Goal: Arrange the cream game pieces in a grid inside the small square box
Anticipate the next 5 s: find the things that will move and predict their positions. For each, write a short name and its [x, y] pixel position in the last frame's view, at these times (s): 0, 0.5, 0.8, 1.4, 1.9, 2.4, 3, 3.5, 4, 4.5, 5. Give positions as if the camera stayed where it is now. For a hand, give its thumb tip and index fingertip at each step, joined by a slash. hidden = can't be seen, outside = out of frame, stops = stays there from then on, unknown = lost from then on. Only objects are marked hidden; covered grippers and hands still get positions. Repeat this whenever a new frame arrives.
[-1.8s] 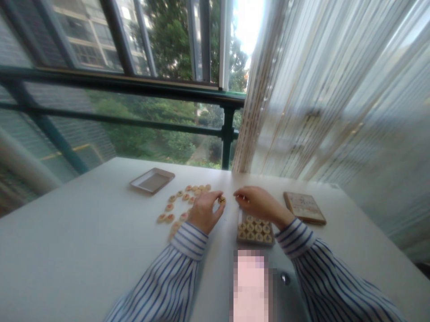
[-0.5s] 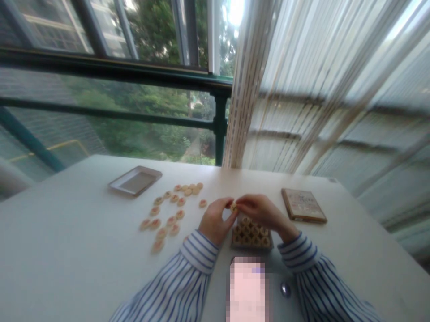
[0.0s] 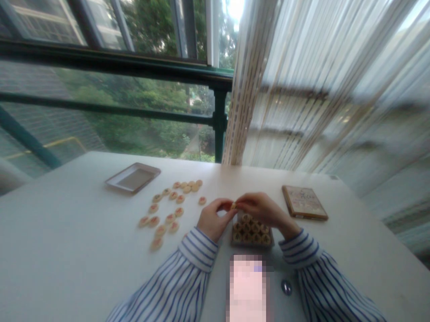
round cream game piece: [234, 206] [233, 207] [233, 208] [234, 209] [235, 211] [237, 210] [237, 214] stops
left hand: [237, 210]/[233, 204] [233, 207]/[231, 205] [231, 207]/[231, 206] [231, 208]/[232, 207] [232, 208]/[233, 208] [230, 208]/[230, 207] [229, 212]/[231, 208] stops
right hand: [239, 207]/[235, 208] [236, 212]/[232, 209] [235, 213]/[232, 209] [235, 216]/[233, 210] [237, 216]/[235, 212] [240, 215]/[240, 212] [240, 218]/[241, 215] [239, 218]/[241, 217] stops

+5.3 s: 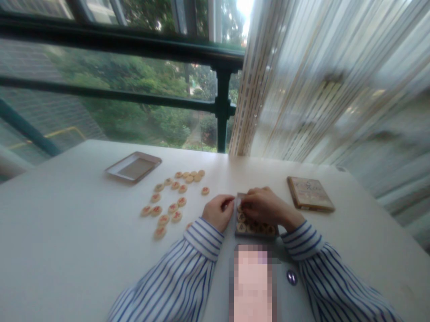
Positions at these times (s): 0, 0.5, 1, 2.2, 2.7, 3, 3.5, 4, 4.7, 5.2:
left hand: [233, 203]/[236, 201] [233, 203]/[236, 200] [233, 203]/[236, 200] [231, 199]/[233, 196] [233, 197]/[234, 193] [220, 190]/[221, 185] [175, 176]/[175, 171] [161, 172]/[162, 167] [170, 183]/[170, 175] [170, 185]/[171, 178]
right hand: [246, 211]/[246, 210] [246, 211]/[246, 210] [247, 210]/[246, 209] [252, 193]/[250, 193] [253, 192]/[249, 193] [250, 193]/[247, 195] [232, 187]/[232, 193] [210, 178]/[211, 183] [183, 177]/[181, 178] [180, 179]/[181, 184]

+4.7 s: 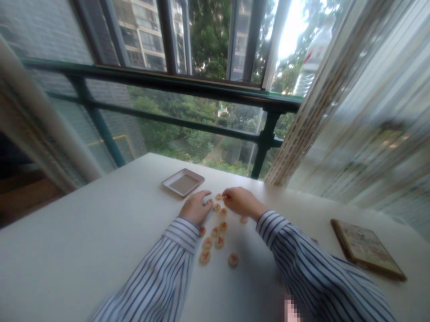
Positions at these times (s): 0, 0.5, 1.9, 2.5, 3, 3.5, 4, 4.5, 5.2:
round cream game piece: hidden [210, 200] [217, 193] [229, 194] [246, 201] [263, 211] [278, 218] [288, 226] [286, 235]
left hand: [213, 202]/[212, 194] [212, 204]/[212, 196] [218, 198]/[216, 187] [230, 201]/[229, 189] [249, 209]/[248, 196] [266, 219]/[266, 206] [281, 227]/[281, 215] [290, 235]/[291, 223] [285, 238]/[284, 231]
right hand: [228, 199]/[223, 199] [222, 200]/[221, 204] [221, 194]/[217, 194] [233, 196]/[229, 195] [252, 204]/[247, 204] [271, 215]/[264, 213] [287, 223]/[278, 218] [298, 232]/[288, 226] [296, 240]/[287, 236]

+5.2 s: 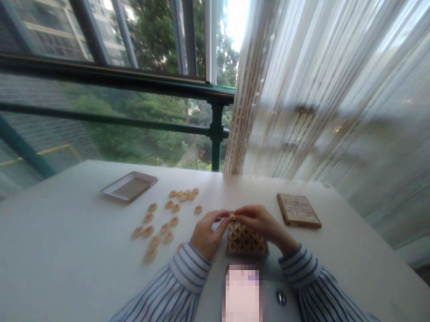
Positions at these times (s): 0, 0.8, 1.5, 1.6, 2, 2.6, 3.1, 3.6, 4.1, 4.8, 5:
right hand: [236, 219]/[232, 218] [235, 219]/[232, 216] [235, 223]/[230, 213] [234, 221]/[230, 213] [233, 221]/[229, 215] [232, 223]/[229, 217] [237, 218]/[238, 216] [238, 220]/[241, 220] stops

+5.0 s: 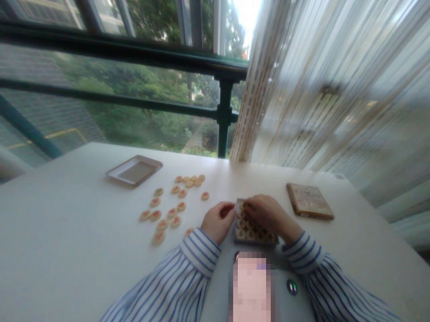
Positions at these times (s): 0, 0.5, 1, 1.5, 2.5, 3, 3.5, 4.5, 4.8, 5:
right hand: [247, 207]/[249, 210] [249, 208]/[248, 211] [249, 210]/[246, 212] [248, 210]/[244, 212] [247, 209]/[245, 210] [248, 208]/[245, 208] [260, 198]/[258, 202] [261, 201]/[262, 206] [261, 195]/[263, 200] [262, 193]/[262, 198]

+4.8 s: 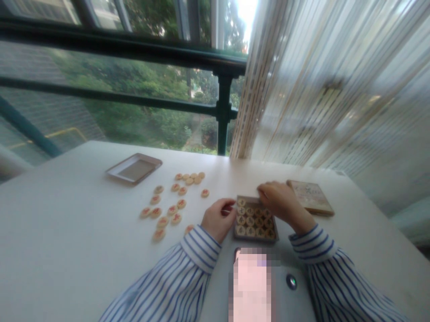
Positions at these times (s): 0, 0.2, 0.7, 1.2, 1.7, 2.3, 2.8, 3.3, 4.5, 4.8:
round cream game piece: [201, 175] [201, 175] [201, 175] [201, 175] [201, 175] [201, 175] [201, 175] [200, 177] [190, 162] [188, 162]
left hand: [238, 211]/[237, 204] [234, 207]/[234, 202] [232, 205]/[232, 200] [228, 202]/[228, 196] [186, 165]/[186, 162] [185, 163]/[188, 160] [183, 168]/[187, 162] [185, 170]/[189, 163] [192, 166]/[196, 160] [191, 166]/[196, 162]
right hand: [261, 192]/[263, 197] [261, 190]/[262, 195] [260, 190]/[257, 191] [252, 193]/[248, 191] [233, 185]/[229, 182] [216, 177]/[211, 172] [208, 179]/[203, 174] [205, 178]/[202, 177] [195, 161]/[194, 164] [194, 162]/[193, 166]

